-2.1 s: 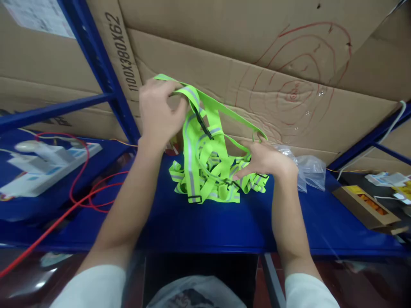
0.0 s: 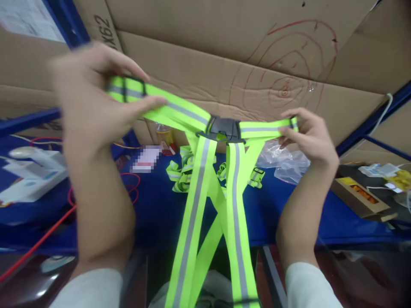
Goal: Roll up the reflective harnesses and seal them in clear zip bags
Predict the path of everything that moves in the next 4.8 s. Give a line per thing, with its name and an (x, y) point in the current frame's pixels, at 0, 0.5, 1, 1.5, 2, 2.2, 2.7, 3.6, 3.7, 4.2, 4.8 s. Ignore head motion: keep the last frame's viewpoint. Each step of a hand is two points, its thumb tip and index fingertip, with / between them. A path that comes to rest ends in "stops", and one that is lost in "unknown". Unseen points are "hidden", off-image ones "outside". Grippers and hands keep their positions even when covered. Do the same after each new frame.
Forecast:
neon green reflective harness: (222, 171) (219, 176) (219, 175) (218, 168) (217, 180) (218, 181) (219, 183) (219, 182) (219, 182) (215, 177) (209, 188)
right hand: (275, 131)/(281, 118) (253, 152)/(252, 146) (253, 147)/(256, 144) (255, 142)/(260, 142) (241, 142)/(243, 140) (242, 139)/(242, 137) (240, 136)/(243, 131) unknown

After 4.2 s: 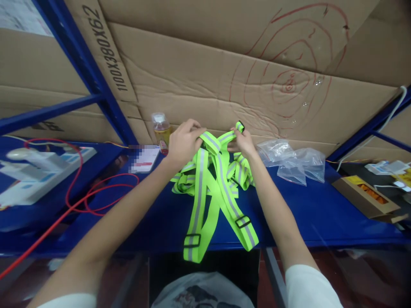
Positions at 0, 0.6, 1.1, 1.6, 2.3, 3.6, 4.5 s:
neon green reflective harness: (215, 178) (210, 189) (211, 188) (212, 189) (212, 190) (209, 190) (209, 189)
left hand: (200, 135)/(207, 130) (201, 159)/(206, 147) (202, 154)/(204, 148) (203, 158)/(204, 152) (209, 161)/(211, 161) (201, 149)/(194, 145) (202, 157)/(193, 156)
right hand: (231, 125)/(230, 130) (218, 145)/(221, 144) (217, 153)/(221, 147) (213, 140)/(217, 144) (205, 145)/(217, 148) (207, 161)/(205, 149) (211, 160)/(213, 154)

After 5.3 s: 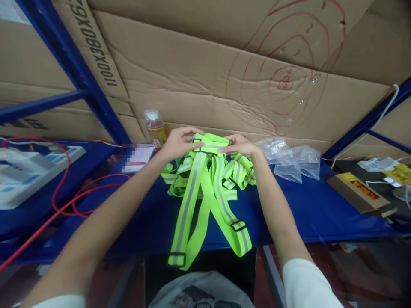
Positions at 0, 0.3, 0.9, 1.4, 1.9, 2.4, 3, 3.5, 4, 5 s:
neon green reflective harness: (207, 178) (209, 173) (209, 174) (209, 173) (209, 173) (211, 166) (210, 163) (211, 164) (208, 163) (209, 153)
left hand: (207, 147)/(202, 137) (210, 150)/(209, 131) (202, 153)/(208, 153) (202, 156)/(203, 159) (206, 158)/(205, 151) (205, 163)/(208, 134) (205, 155)/(208, 149) (199, 156)/(211, 160) (199, 173)/(212, 157) (211, 158)/(208, 151)
right hand: (216, 155)/(215, 148) (217, 150)/(219, 145) (221, 157)/(217, 156) (217, 155)/(219, 145) (215, 163)/(213, 150) (219, 154)/(215, 144) (217, 166)/(217, 149) (215, 169)/(214, 153) (215, 166)/(216, 154) (218, 159)/(216, 147)

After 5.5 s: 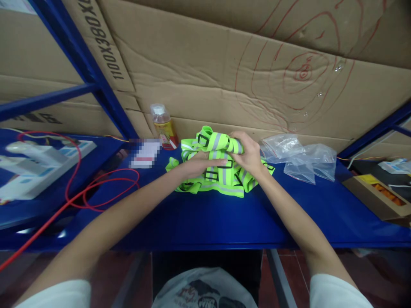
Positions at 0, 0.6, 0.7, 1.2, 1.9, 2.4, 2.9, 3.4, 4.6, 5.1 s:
neon green reflective harness: (220, 147) (220, 150) (221, 150) (220, 140) (218, 141) (217, 143) (223, 147) (224, 141) (293, 106) (249, 149)
clear zip bag: (281, 147) (281, 147) (281, 147) (281, 147) (281, 147) (281, 147) (281, 147) (281, 147) (272, 152) (216, 150)
left hand: (227, 164)/(228, 156) (221, 142)/(222, 144) (222, 143)/(221, 142) (229, 154)/(225, 145) (223, 148)/(226, 145) (222, 151)/(215, 141) (227, 161)/(224, 146) (226, 155)/(222, 141) (263, 136)/(266, 136) (200, 154)/(205, 157)
right hand: (226, 151)/(225, 139) (232, 152)/(220, 131) (226, 159)/(222, 124) (223, 147)/(226, 132) (230, 147)/(225, 140) (223, 167)/(224, 124) (221, 166)/(217, 142) (220, 157)/(219, 143) (295, 103)/(285, 101) (245, 150)/(246, 144)

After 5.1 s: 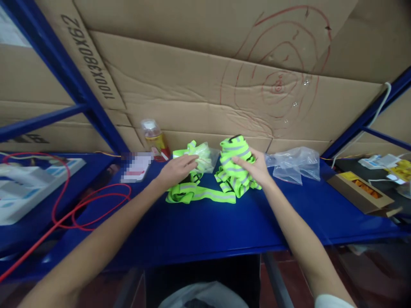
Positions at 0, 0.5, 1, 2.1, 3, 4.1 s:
neon green reflective harness: (235, 156) (222, 178) (214, 184) (220, 180) (219, 180) (215, 180)
clear zip bag: (205, 158) (199, 155) (202, 153) (198, 148) (207, 148) (187, 163)
left hand: (191, 163)/(197, 166) (197, 166)/(202, 157) (194, 170)/(206, 158) (201, 173)/(209, 168) (202, 173)/(209, 171) (205, 175)/(208, 175)
right hand: (231, 157)/(233, 151) (216, 178)/(218, 172) (207, 188)/(208, 179) (214, 173)/(215, 174) (211, 177)/(223, 165) (216, 184)/(215, 176)

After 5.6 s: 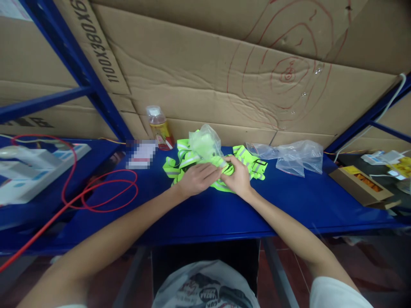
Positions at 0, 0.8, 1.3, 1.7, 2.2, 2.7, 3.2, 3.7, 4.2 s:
neon green reflective harness: (223, 168) (226, 163) (224, 164) (226, 165) (220, 163) (224, 162) (224, 159) (223, 160) (214, 159)
clear zip bag: (207, 144) (220, 136) (210, 141) (213, 141) (208, 145) (213, 151) (214, 146) (214, 148) (207, 149)
left hand: (218, 173)/(219, 175) (212, 165)/(217, 152) (211, 165)/(218, 160) (222, 185)/(223, 160) (218, 169)/(214, 156) (217, 165)/(219, 163) (218, 168)/(218, 153) (223, 174)/(221, 161) (217, 166)/(210, 158)
right hand: (220, 172)/(221, 162) (228, 155)/(234, 148) (229, 154)/(230, 152) (231, 154)/(230, 152) (225, 158)/(224, 151) (221, 158)/(231, 152) (222, 164)/(230, 148) (222, 162)/(233, 154) (218, 165)/(222, 153)

